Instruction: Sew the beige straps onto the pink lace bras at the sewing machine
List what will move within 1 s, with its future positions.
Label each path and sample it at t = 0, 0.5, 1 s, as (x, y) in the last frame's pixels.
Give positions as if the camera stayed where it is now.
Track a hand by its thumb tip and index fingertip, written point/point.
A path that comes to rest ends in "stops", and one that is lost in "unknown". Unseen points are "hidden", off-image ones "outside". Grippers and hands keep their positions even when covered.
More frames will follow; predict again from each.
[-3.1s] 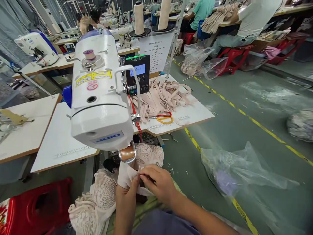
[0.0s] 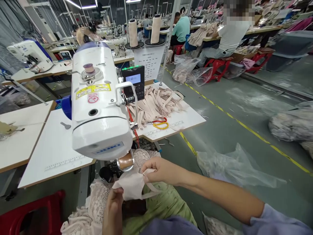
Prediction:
pink lace bra: (136, 176) (126, 195) (114, 173)
left hand: (122, 195)/(127, 186) (125, 207)/(116, 173) (125, 185)/(127, 171)
right hand: (143, 182)/(140, 178) (133, 194)/(129, 189) (130, 159)/(133, 161)

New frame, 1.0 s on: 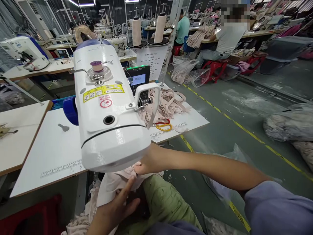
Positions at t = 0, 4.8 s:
pink lace bra: (120, 181) (158, 176)
left hand: (131, 194)/(134, 179) (145, 212)/(149, 194)
right hand: (138, 166)/(141, 168) (162, 187)/(164, 193)

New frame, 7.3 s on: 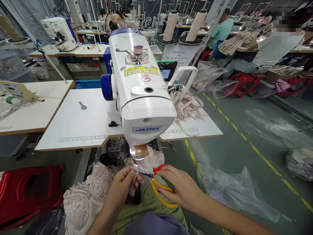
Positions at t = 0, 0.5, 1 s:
red and yellow scissors: (159, 181) (164, 189) (152, 183)
left hand: (136, 169)/(139, 178) (132, 168)/(132, 180) (132, 168)/(132, 179)
right hand: (161, 188)/(156, 175) (169, 196)/(162, 183) (154, 189)/(149, 177)

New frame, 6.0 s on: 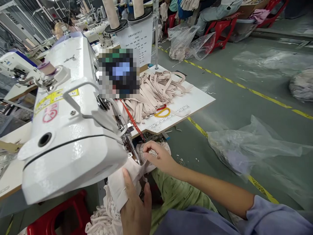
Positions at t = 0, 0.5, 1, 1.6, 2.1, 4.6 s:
pink lace bra: (136, 170) (138, 169) (159, 175) (162, 178) (153, 180) (157, 159)
right hand: (145, 153)/(145, 153) (138, 167)/(142, 159) (158, 171)/(164, 180) (165, 189)/(165, 194) (170, 205)/(169, 205) (171, 163)/(166, 143)

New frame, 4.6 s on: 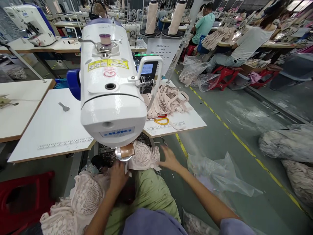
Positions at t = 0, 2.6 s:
pink lace bra: (143, 157) (148, 164)
left hand: (129, 169)/(125, 160) (134, 168)/(134, 162)
right hand: (154, 165)/(155, 147) (153, 100)/(152, 111)

